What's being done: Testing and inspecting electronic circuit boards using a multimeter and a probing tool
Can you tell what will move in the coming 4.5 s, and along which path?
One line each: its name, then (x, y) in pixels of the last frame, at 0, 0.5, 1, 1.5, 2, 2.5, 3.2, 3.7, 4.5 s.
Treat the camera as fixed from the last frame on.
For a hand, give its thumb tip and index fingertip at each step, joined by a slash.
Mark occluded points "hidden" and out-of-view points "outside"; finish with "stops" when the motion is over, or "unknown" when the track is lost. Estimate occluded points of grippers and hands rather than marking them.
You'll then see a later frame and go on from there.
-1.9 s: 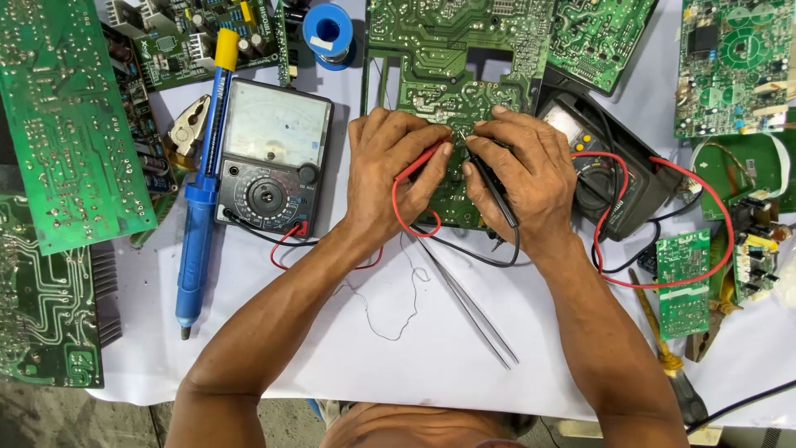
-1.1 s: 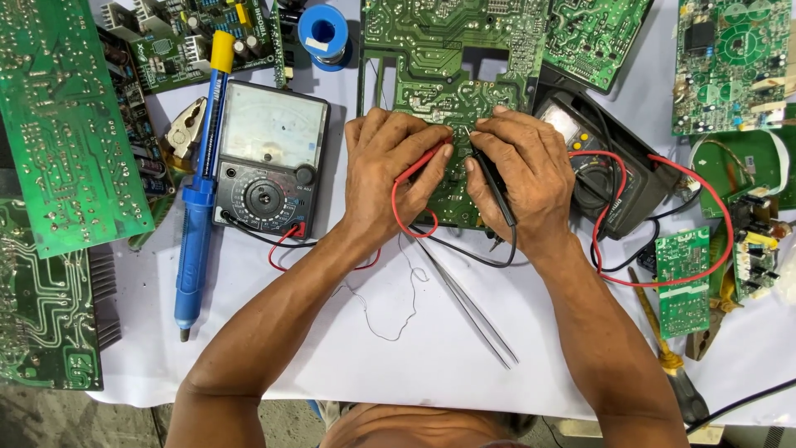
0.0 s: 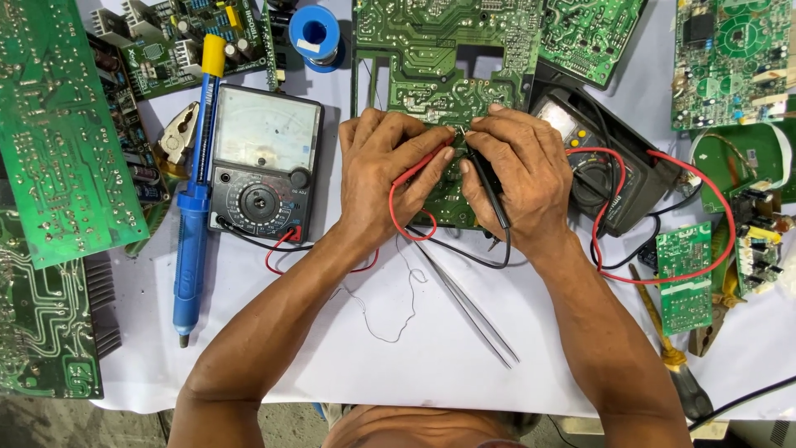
red multimeter probe: (419, 164) (392, 151) (386, 152) (385, 153) (385, 163) (388, 160) (384, 161) (389, 159) (384, 165)
black multimeter probe: (486, 185) (489, 184) (477, 192) (473, 194) (477, 198) (476, 194) (479, 197) stops
left hand: (450, 151)/(452, 134) (430, 142)/(431, 137) (422, 139)/(425, 137) (421, 138)/(423, 138) (423, 152)/(424, 145) (425, 154)/(425, 150) (422, 153)/(422, 153) (423, 152)/(423, 153) (421, 156)/(418, 163)
right hand: (461, 155)/(465, 138) (464, 153)/(468, 138) (449, 165)/(451, 147) (448, 168)/(449, 150) (447, 175)/(447, 158) (447, 169)/(444, 153) (446, 175)/(443, 159) (445, 175)/(444, 162) (444, 180)/(441, 169)

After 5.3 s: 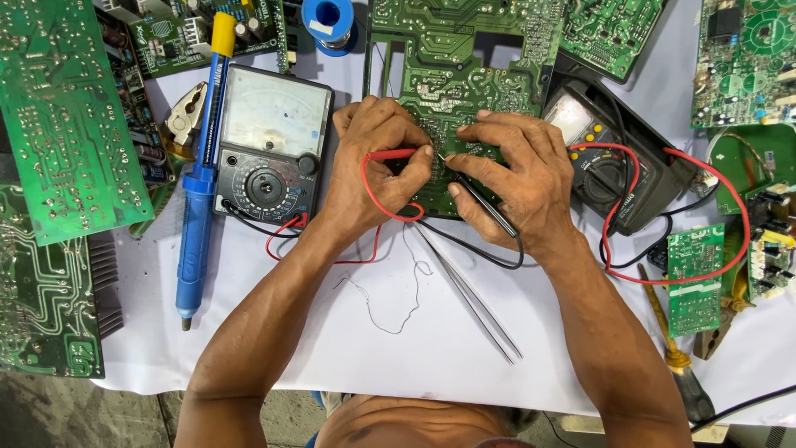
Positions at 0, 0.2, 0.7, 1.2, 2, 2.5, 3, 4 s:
black multimeter probe: (484, 202) (482, 190) (481, 193) (475, 188) stops
left hand: (433, 148)/(427, 153) (431, 142)/(427, 148) (432, 139)/(428, 146) (428, 135)/(427, 138) (429, 133)/(429, 130) (428, 131)/(430, 130) (426, 127)/(426, 128) (423, 129)/(422, 132)
right hand: (450, 179)/(451, 166) (452, 170)/(450, 156) (450, 168)/(449, 154) (450, 165)/(445, 146) (446, 155)/(448, 138) stops

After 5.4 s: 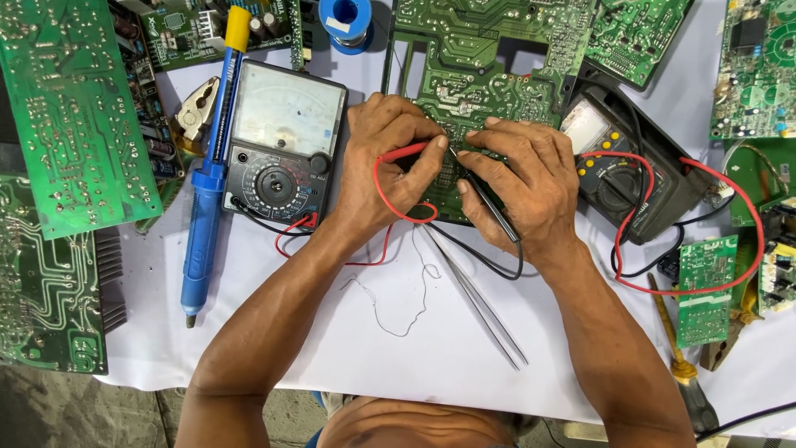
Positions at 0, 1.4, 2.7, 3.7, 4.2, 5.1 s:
left hand: (445, 138)/(443, 143) (448, 137)/(443, 144) (452, 137)/(447, 142) (451, 138)/(446, 143) (445, 140)/(440, 149) (446, 156)/(443, 146)

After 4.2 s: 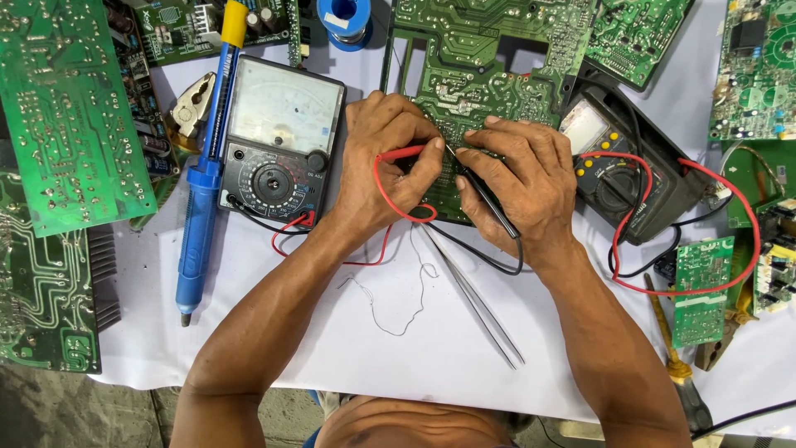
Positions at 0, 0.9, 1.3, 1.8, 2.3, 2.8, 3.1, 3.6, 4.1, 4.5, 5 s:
red multimeter probe: (404, 152) (407, 160) (402, 170) stops
black multimeter probe: (489, 199) (489, 199) (490, 199) (490, 200) (492, 199) (477, 217) (486, 200) stops
left hand: (445, 138)/(439, 148) (445, 155)/(443, 145) (435, 164)/(439, 153) stops

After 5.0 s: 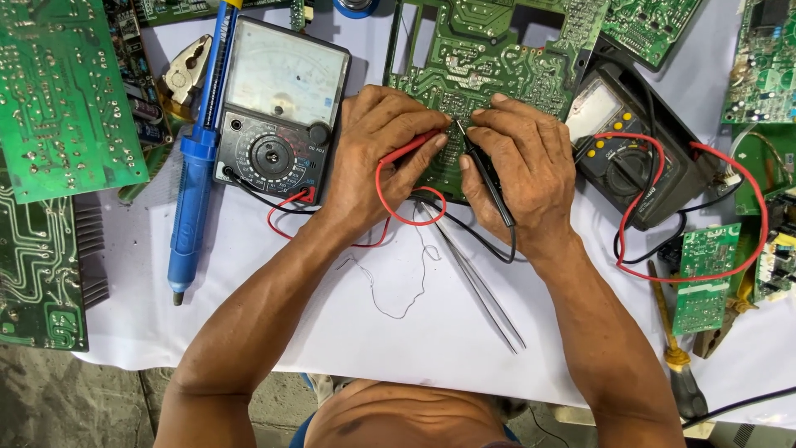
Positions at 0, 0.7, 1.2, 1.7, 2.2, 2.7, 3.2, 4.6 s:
left hand: (445, 134)/(451, 122) (447, 135)/(450, 122) (441, 137)/(445, 130) (438, 145)/(440, 140) (440, 147)/(443, 140) (444, 136)/(448, 121) stops

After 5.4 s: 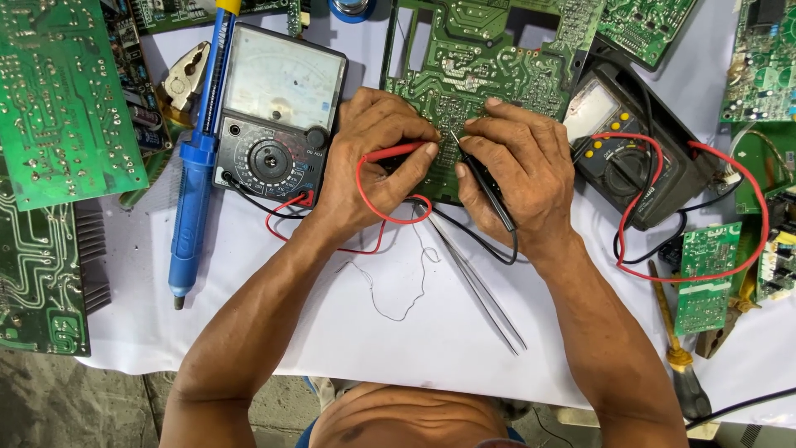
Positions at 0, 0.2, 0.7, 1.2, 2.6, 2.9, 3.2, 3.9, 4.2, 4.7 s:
red multimeter probe: (394, 151) (394, 152) (401, 149) (395, 150) (400, 150) (396, 149) (400, 149) (412, 141) (410, 139) (430, 188)
left hand: (436, 144)/(436, 142) (436, 147)/(436, 145) (437, 145)/(440, 140) (435, 145)/(435, 143) (439, 140)/(440, 133) (436, 140)/(437, 133) (437, 140)/(439, 131) (449, 125)/(450, 114) (448, 125)/(453, 115) (456, 164)/(471, 134)
right hand: (457, 160)/(460, 147) (458, 163)/(463, 151) (456, 161)/(460, 148) (455, 161)/(457, 147) (455, 155)/(459, 138) (457, 157)/(457, 137) (458, 155)/(455, 137) (469, 148)/(468, 133) (473, 146)/(472, 130) (459, 180)/(466, 160)

